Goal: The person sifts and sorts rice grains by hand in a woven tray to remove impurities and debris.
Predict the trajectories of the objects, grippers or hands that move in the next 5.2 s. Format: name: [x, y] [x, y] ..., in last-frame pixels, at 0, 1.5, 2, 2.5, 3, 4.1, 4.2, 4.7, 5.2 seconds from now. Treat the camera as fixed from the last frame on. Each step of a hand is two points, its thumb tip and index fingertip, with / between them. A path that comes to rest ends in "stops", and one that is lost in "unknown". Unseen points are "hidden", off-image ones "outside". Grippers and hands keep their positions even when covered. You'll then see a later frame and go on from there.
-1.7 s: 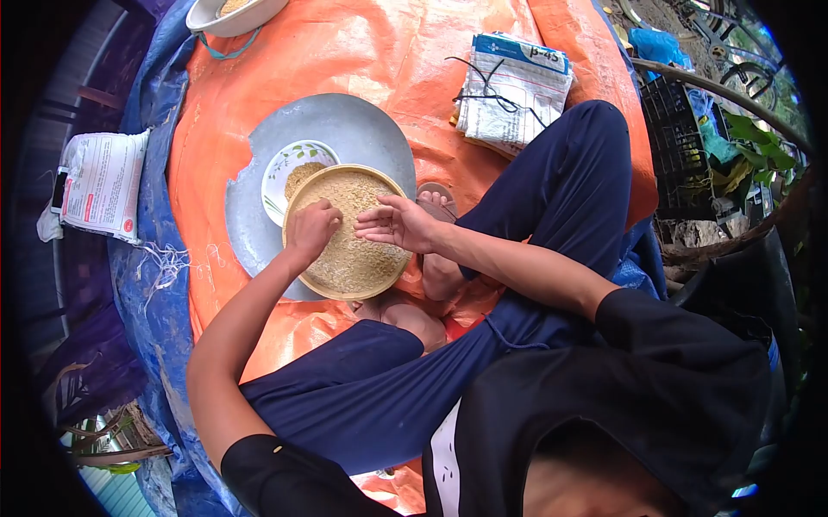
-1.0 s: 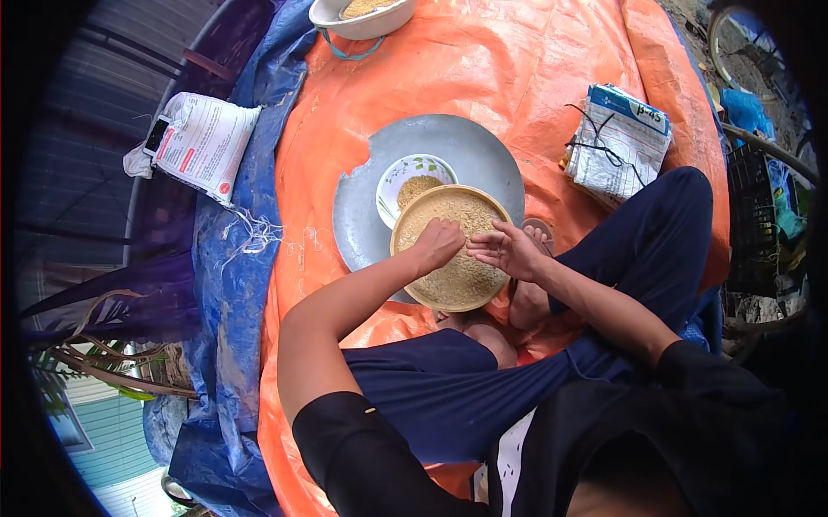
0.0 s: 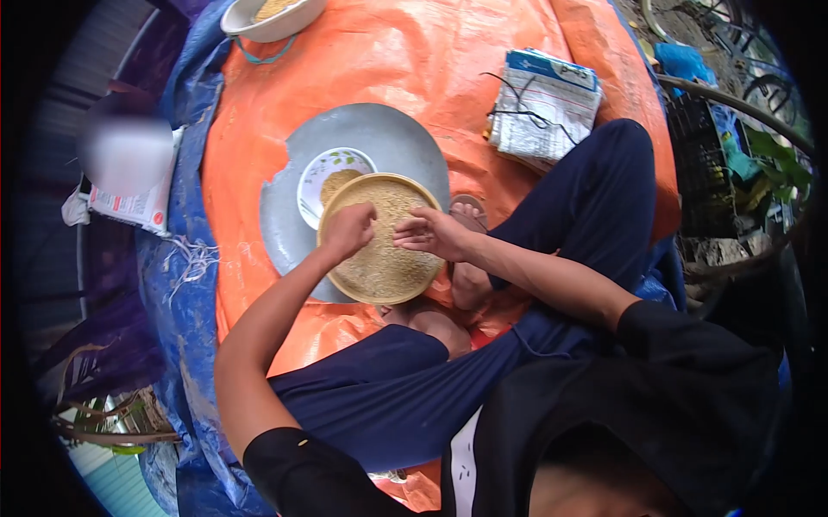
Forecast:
left hand: [368, 227]/[371, 218] [377, 227]/[380, 223] [386, 229]/[385, 227] [374, 233]/[382, 220] [368, 237]/[375, 218] [369, 239]/[377, 221] [369, 240]/[377, 221] [371, 241]/[379, 222] [413, 230]/[413, 219]

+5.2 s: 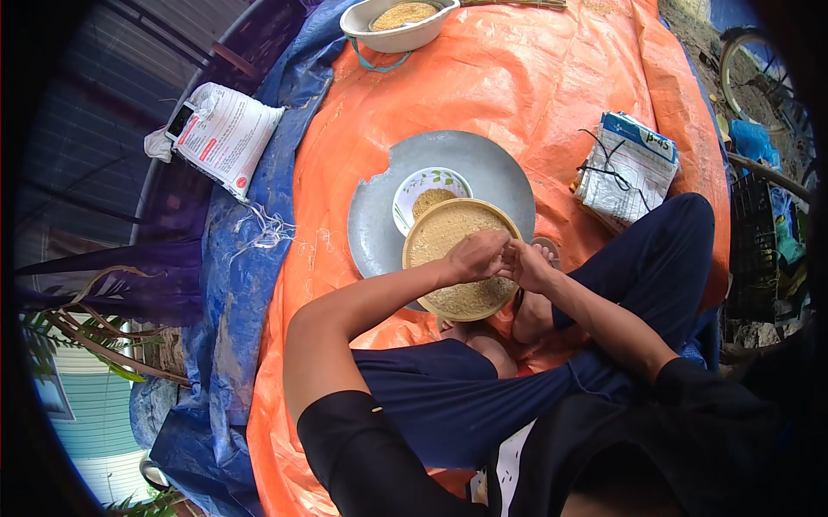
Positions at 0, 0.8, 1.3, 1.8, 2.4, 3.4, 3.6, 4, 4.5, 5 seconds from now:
left hand: [499, 256]/[502, 246] [483, 249]/[484, 241] [466, 249]/[468, 245] [462, 279]/[470, 248] [456, 291]/[469, 270] [469, 276]/[471, 271] [454, 264]/[456, 258] [419, 258]/[421, 249] [459, 283]/[479, 266] [493, 258]/[504, 250]
right hand: [506, 240]/[493, 251] [503, 248]/[488, 256] [503, 249]/[489, 257] [489, 199]/[476, 204] [421, 187]/[427, 180] [563, 204]/[543, 187] [521, 229]/[505, 223] [482, 231]/[477, 246] [470, 225]/[464, 233] [484, 241]/[482, 255]

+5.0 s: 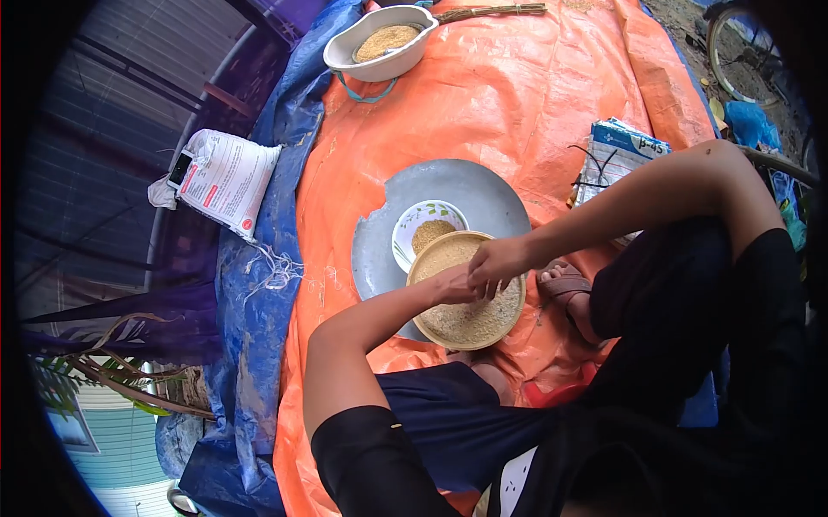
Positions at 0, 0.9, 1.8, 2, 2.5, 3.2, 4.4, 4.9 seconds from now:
left hand: [490, 289]/[502, 279] [489, 309]/[486, 303] [481, 290]/[480, 287] stops
right hand: [474, 282]/[474, 294] [502, 251]/[507, 258] [506, 250]/[511, 254] [505, 250]/[511, 254] [506, 249]/[512, 253] [509, 250]/[516, 254] stops

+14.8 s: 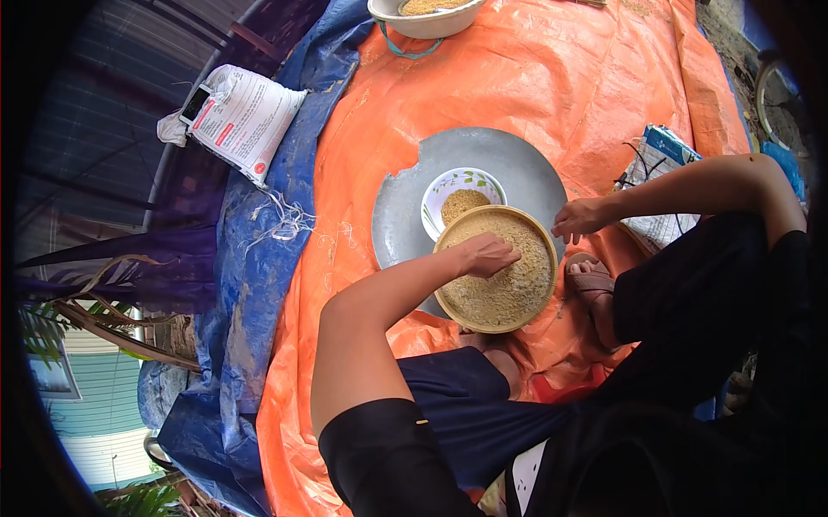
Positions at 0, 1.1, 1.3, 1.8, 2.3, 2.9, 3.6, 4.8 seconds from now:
left hand: [502, 263]/[508, 255] [501, 265]/[504, 258] [500, 264]/[505, 258] [499, 265]/[505, 258] [529, 257]/[533, 251] [574, 273]/[578, 261] [502, 276]/[518, 257] [496, 290]/[498, 286]
right hand: [551, 232]/[559, 240] [551, 233]/[561, 238] [551, 233]/[560, 238] [549, 228]/[558, 239] [550, 198]/[552, 241] [543, 232]/[541, 256] [548, 224]/[554, 262] [547, 223]/[555, 260]

